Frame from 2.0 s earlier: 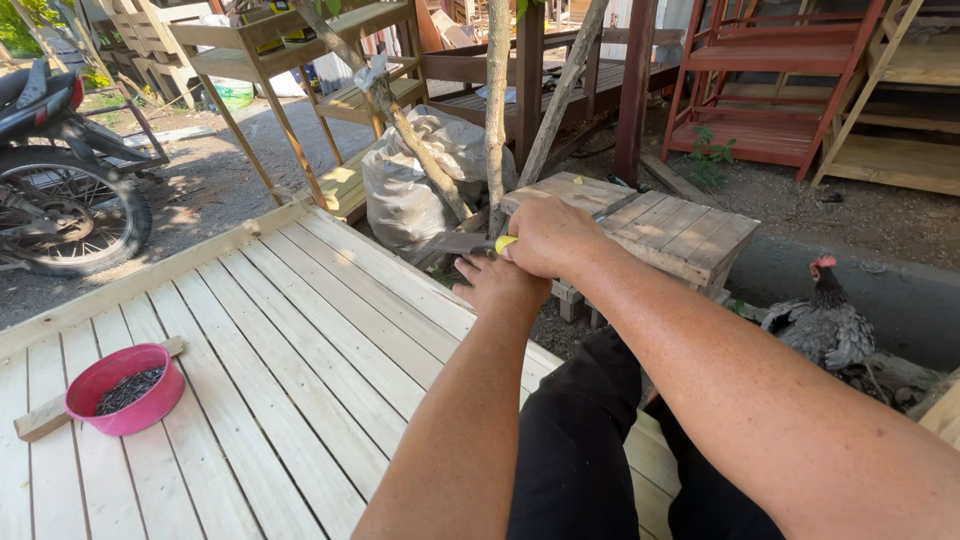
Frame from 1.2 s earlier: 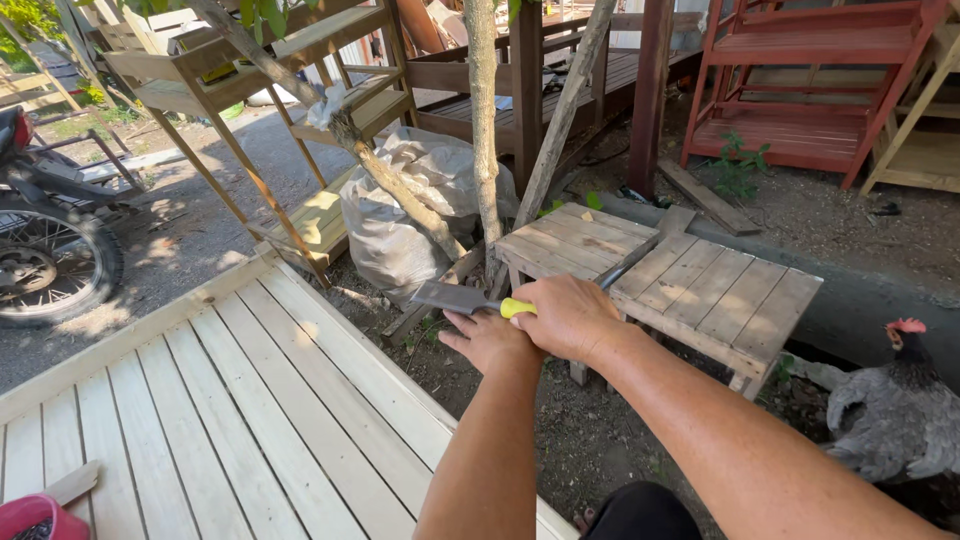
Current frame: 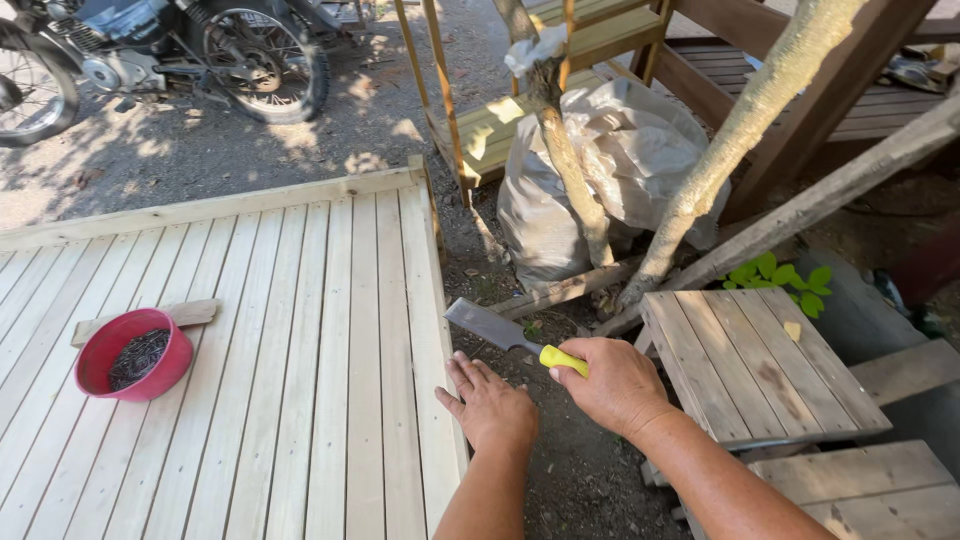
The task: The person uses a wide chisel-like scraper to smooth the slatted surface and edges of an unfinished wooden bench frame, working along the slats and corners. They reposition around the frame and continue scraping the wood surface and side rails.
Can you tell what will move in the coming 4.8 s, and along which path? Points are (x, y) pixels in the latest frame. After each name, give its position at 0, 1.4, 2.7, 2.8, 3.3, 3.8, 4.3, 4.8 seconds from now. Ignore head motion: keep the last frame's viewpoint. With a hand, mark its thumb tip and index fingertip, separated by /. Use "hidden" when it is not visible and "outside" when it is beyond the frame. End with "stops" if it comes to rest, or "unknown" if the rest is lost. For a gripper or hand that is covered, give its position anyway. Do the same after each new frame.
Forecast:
wide scraper with yellow handle: (521, 342) (437, 237) (461, 266) (462, 273) (456, 276) (452, 283) stops
left hand: (523, 389)/(471, 360) (449, 258)/(410, 248) (425, 248)/(414, 234) (425, 251)/(413, 238) (439, 230)/(418, 207) (435, 239)/(419, 204) stops
right hand: (555, 370)/(559, 360) (455, 250)/(464, 253) (467, 280)/(470, 283) (468, 282)/(471, 285) (460, 274)/(458, 275) (459, 287)/(457, 286) stops

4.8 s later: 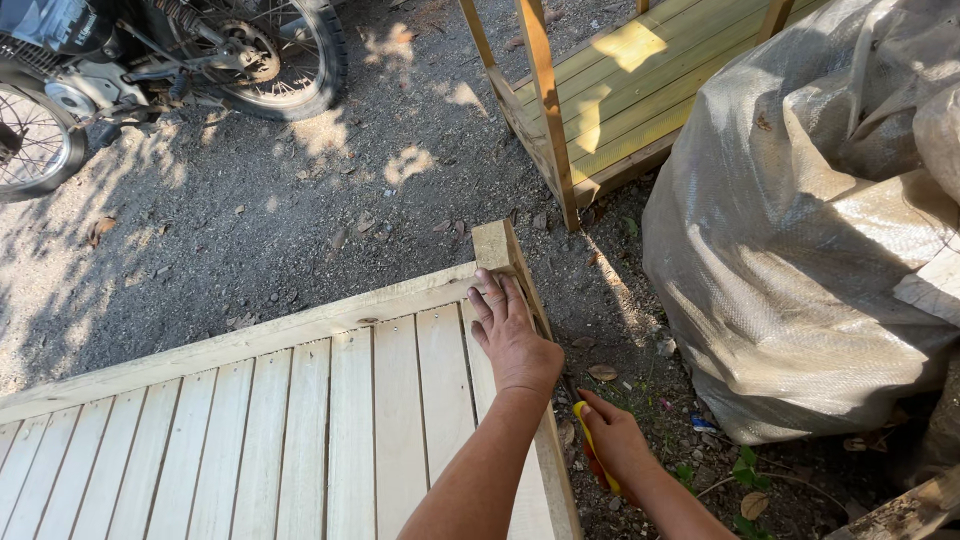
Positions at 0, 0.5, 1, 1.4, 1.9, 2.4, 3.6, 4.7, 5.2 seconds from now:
wide scraper with yellow handle: (574, 399) (581, 402) (586, 396) (578, 386) (579, 377) (576, 378) (572, 382) (587, 369) (575, 371)
left hand: (535, 348)/(497, 274) (537, 351)/(500, 276) (513, 318)/(485, 279) (512, 319)/(490, 281) (515, 323)/(494, 281) (517, 325)/(494, 279) (522, 331)/(496, 280) stops
right hand: (585, 410)/(582, 395) (593, 410)/(587, 395) (602, 404)/(595, 392) (590, 390)/(587, 379) (594, 389)/(587, 374) (587, 384)/(584, 372) (588, 390)/(582, 377) (602, 376)/(594, 364) (587, 381)/(584, 368)

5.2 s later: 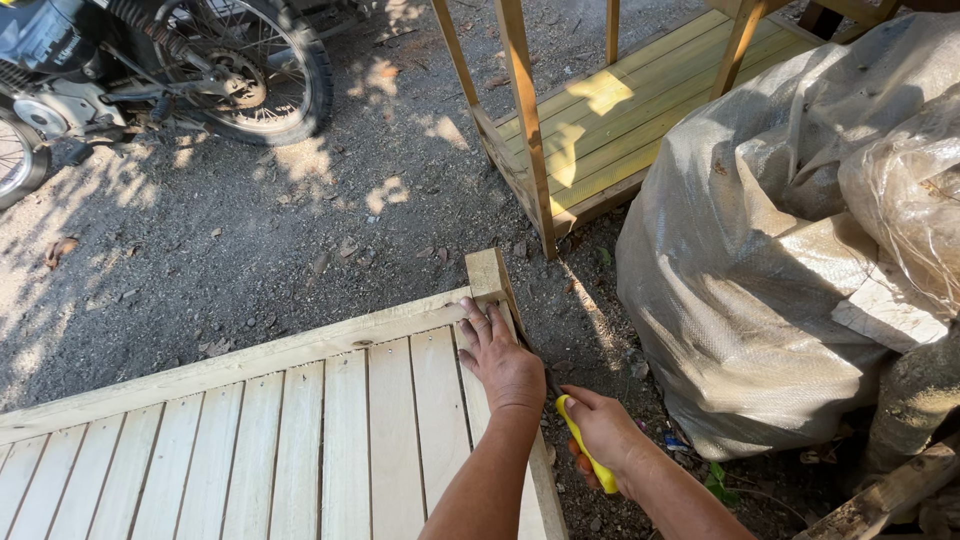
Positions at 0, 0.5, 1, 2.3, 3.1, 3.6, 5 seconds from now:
wide scraper with yellow handle: (557, 391) (562, 389) (525, 358) (520, 361) (515, 363) (509, 365) (504, 369)
left hand: (511, 353)/(483, 301) (502, 367)/(495, 344) (528, 368)/(526, 358) (527, 370)/(542, 383) (521, 373)/(535, 381) (514, 372)/(528, 381) (512, 376)/(528, 387)
right hand: (569, 400)/(565, 388) (575, 445)/(586, 395) (527, 421)/(538, 386) (521, 411)/(533, 411) (515, 435)/(531, 389) (505, 418)/(525, 403) (505, 438)/(519, 407)

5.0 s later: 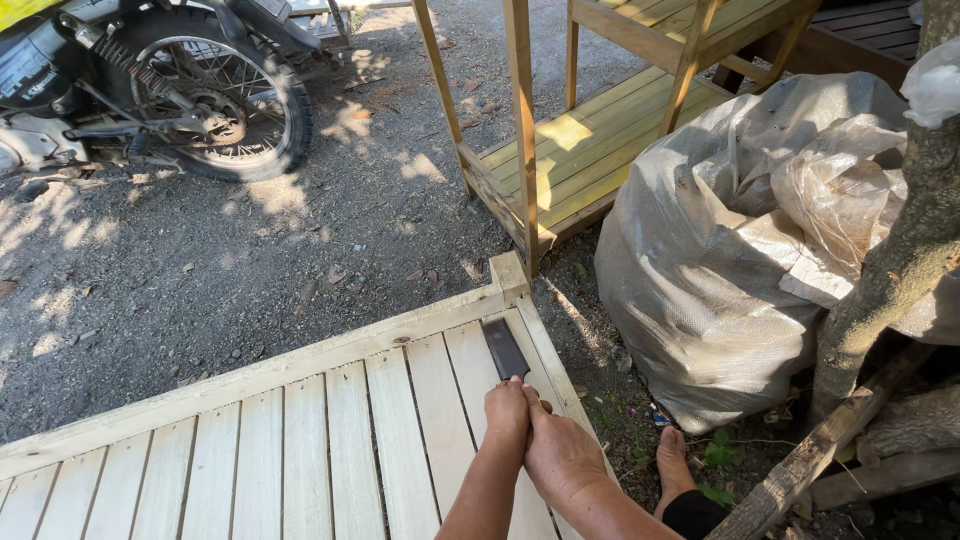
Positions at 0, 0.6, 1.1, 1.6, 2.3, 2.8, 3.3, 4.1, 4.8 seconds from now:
wide scraper with yellow handle: (513, 368) (515, 372) (513, 366) (524, 369) (512, 355) (511, 348) (511, 354) (509, 365) (511, 363)
left hand: (516, 378)/(531, 387) (514, 382)/(530, 393) (513, 373)/(528, 384) (522, 378)/(551, 391) (519, 363)/(541, 374) (520, 358)/(535, 365) (518, 367)/(536, 373) (512, 375)/(531, 389) (515, 371)/(533, 384)
right hand: (529, 422)/(534, 397) (523, 426)/(535, 396) (523, 412)/(529, 387) (536, 416)/(537, 387) (527, 385)/(527, 381) (523, 373)/(523, 384) (524, 387)/(527, 391) (516, 406)/(526, 391) (522, 397)/(529, 402)

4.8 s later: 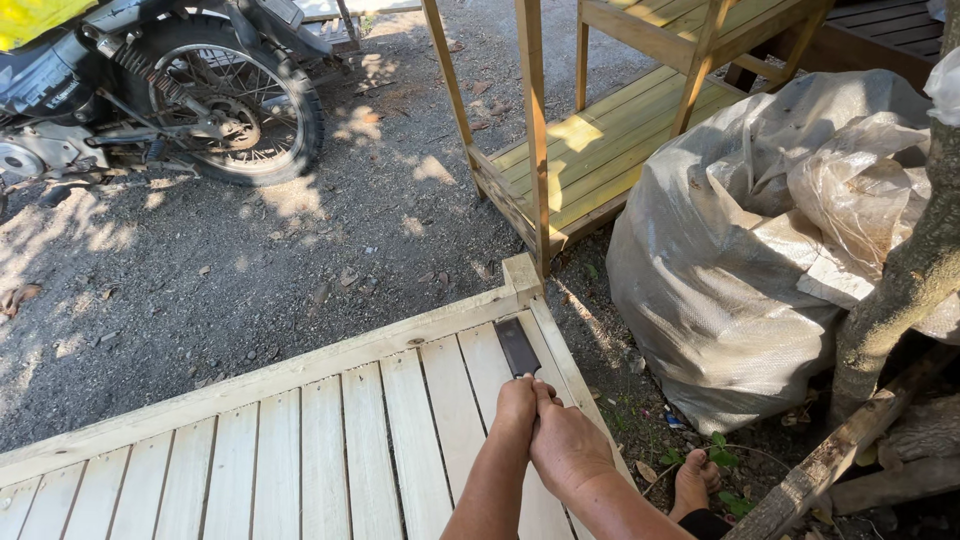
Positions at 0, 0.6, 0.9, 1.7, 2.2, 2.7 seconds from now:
wide scraper with yellow handle: (523, 364) (525, 357) (528, 364) (539, 365) (506, 373) (508, 370)
left hand: (528, 372)/(546, 385) (530, 366)/(550, 378) (532, 369)/(551, 381) (546, 372)/(565, 388) (512, 384)/(529, 397) (515, 380)/(530, 389)
right hand: (536, 399)/(543, 404) (539, 395)/(545, 389) (541, 400)/(548, 394) (554, 406)/(560, 382) (523, 415)/(528, 404) (521, 405)/(526, 413)

